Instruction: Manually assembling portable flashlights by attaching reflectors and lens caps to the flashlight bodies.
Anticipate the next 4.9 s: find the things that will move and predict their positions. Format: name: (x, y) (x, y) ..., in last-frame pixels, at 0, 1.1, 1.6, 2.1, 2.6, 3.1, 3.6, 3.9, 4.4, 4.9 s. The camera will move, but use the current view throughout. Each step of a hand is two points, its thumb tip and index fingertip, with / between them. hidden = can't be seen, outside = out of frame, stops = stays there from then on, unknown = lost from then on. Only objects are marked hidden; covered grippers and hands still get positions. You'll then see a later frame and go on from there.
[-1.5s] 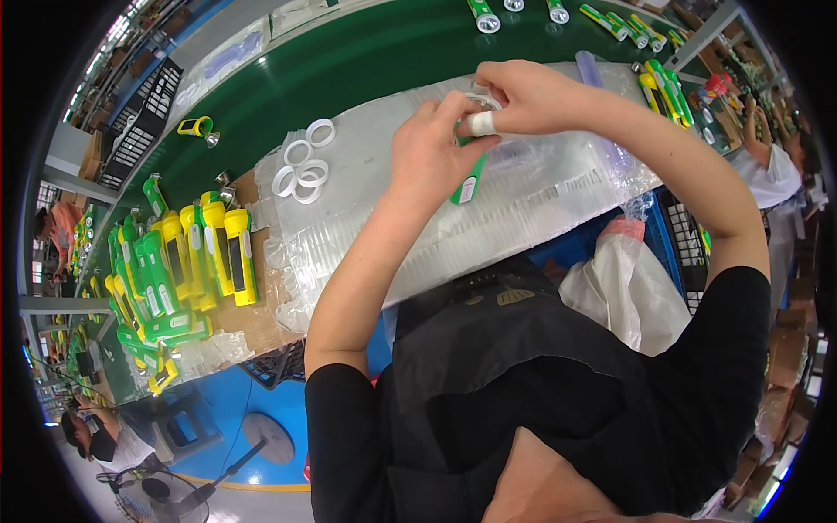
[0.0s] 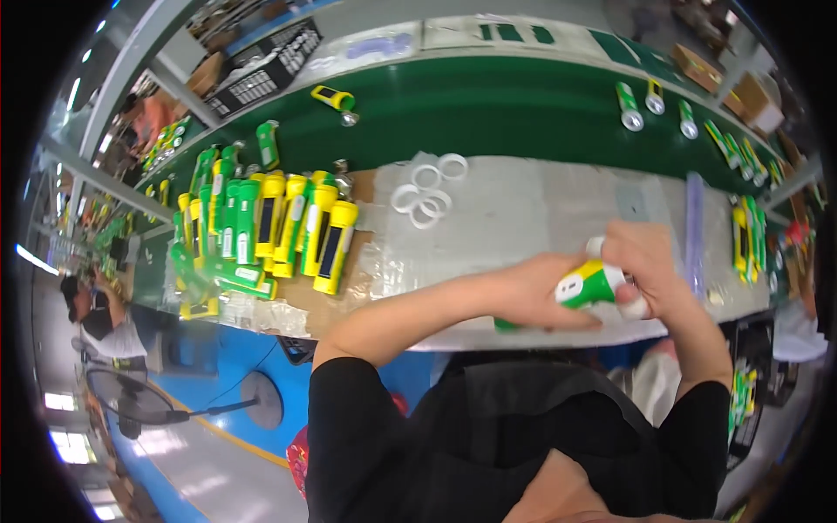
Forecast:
green and yellow flashlight: (591, 284) (610, 101) stops
green and yellow flashlight: (333, 98) (549, 166) (607, 298) (593, 351) (622, 333) (583, 340) (565, 245) (563, 243) (563, 255) (575, 253)
white lens cap ring: (452, 166) (452, 166) (452, 166) (452, 166) (452, 166) (452, 166) (452, 166) (508, 157) (563, 219) (599, 221)
silver reflector: (349, 119) (518, 193) (556, 298) (591, 298) (629, 297) (606, 257) (573, 210) (569, 212) (572, 220) (618, 235)
left hand: (585, 324)/(600, 271) (541, 160)/(544, 162) (559, 256)/(574, 287) (593, 304)/(608, 296) (587, 264)/(591, 234) (570, 300)/(589, 281) (466, 165)/(458, 136) (516, 175)/(508, 139) (561, 252)/(569, 222) (593, 259)/(603, 224)
right hand: (598, 264)/(592, 232) (552, 188)/(542, 128) (577, 310)/(598, 254) (574, 305)/(560, 281) (626, 299)/(610, 279) (573, 298)/(554, 277) (568, 213)/(552, 193) (562, 219)/(548, 198) (562, 236)/(559, 194) (615, 249)/(609, 212)

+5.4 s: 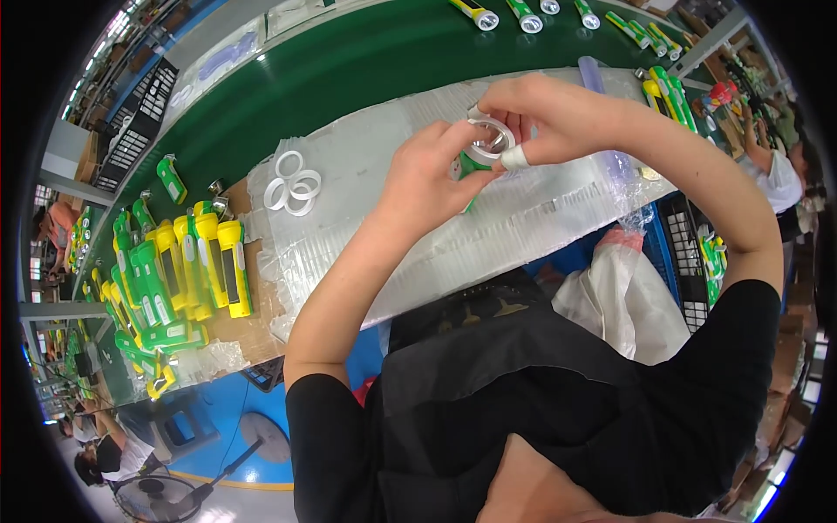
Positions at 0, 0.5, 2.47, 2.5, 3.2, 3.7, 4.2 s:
green and yellow flashlight: (473, 173) (471, 168) (454, 20) stops
green and yellow flashlight: (234, 268) (234, 268) (234, 241) (230, 237) (503, 263) (530, 250) (543, 235)
white lens cap ring: (490, 139) (487, 124) (470, 32) stops
silver reflector: hidden hidden hidden hidden (450, 193) (519, 205) (531, 193)
left hand: (497, 171)/(487, 140) (491, 155)/(483, 125) (251, 251)/(225, 230) (251, 248)/(221, 228) (473, 186)/(484, 174) (526, 201)/(523, 166) (499, 182)/(498, 143)
right hand: (508, 158)/(493, 125) (487, 147)/(507, 110) (389, 80)/(383, 74) (376, 107)/(367, 108) (479, 267)/(461, 210) (518, 210)/(501, 185) (540, 192)/(510, 181)

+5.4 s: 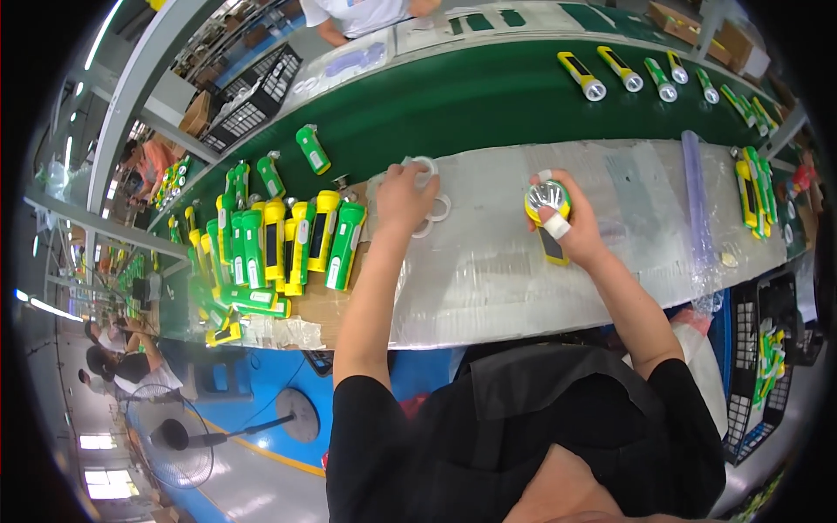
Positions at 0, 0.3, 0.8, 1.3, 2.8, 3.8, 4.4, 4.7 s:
green and yellow flashlight: (552, 228) (559, 228) (563, 238) (575, 240) (579, 244) (564, 185) (576, 72) (597, 83)
green and yellow flashlight: (344, 245) (344, 245) (344, 245) (344, 245) (344, 245) (344, 245) (352, 228) (448, 200)
white lens cap ring: (422, 170) (533, 177) (559, 193) (589, 198) (594, 184) hidden hidden (616, 99)
silver reflector: (545, 197) (551, 192) (561, 195) (589, 197) hidden hidden hidden hidden
silver reflector: hidden hidden hidden hidden hidden (341, 190) (341, 190) (465, 145)
left hand: (438, 182)/(419, 174) (534, 206)/(533, 188) (555, 225)/(555, 202) (593, 234)/(587, 201) (601, 224)/(592, 196) (571, 219)/(554, 178) (361, 245)/(338, 218) (465, 227)/(427, 185)
right hand: (536, 205)/(533, 179) (539, 202)/(534, 177) (571, 211)/(567, 162) (608, 223)/(588, 191) (591, 203)/(621, 176) (566, 165)/(564, 160) (581, 87)/(589, 70) (483, 205)/(481, 184)

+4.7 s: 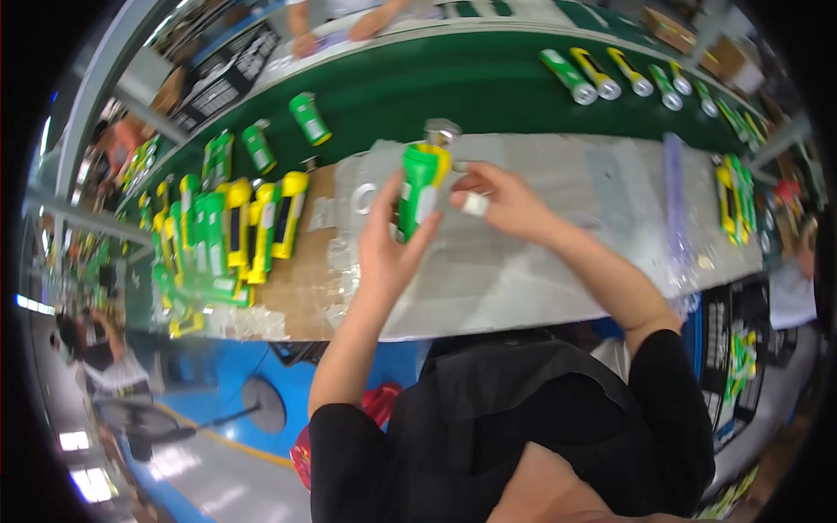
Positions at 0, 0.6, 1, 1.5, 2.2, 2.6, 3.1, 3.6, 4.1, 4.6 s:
green and yellow flashlight: (420, 190) (580, 324) (581, 333) (618, 307) (541, 319) (520, 231) (532, 233) (550, 244) stops
white lens cap ring: (365, 199) (365, 199) (365, 199) (365, 199) (365, 199) (361, 205) (510, 187) (533, 199) (566, 200) (573, 197)
silver reflector: (442, 132) (548, 251) (590, 258) (631, 266) (568, 219) (523, 190) (521, 191) (538, 203) (569, 203) (576, 199)
left hand: (438, 218)/(399, 173) (562, 226)/(573, 241) (586, 275)/(595, 282) (571, 237)/(577, 203) (527, 267)/(546, 249) (375, 200)/(355, 169) (523, 222)/(511, 195) (537, 236)/(541, 198) (562, 232)/(563, 199) (567, 225)/(567, 195)
right hand: (457, 196)/(456, 174) (576, 303)/(550, 269) (563, 288)/(541, 261) (639, 265)/(610, 243) (529, 265)/(509, 254) (524, 191)/(505, 169) (514, 203)/(506, 173) (537, 231)/(543, 171) (579, 226)/(575, 194) (567, 229)/(579, 183)

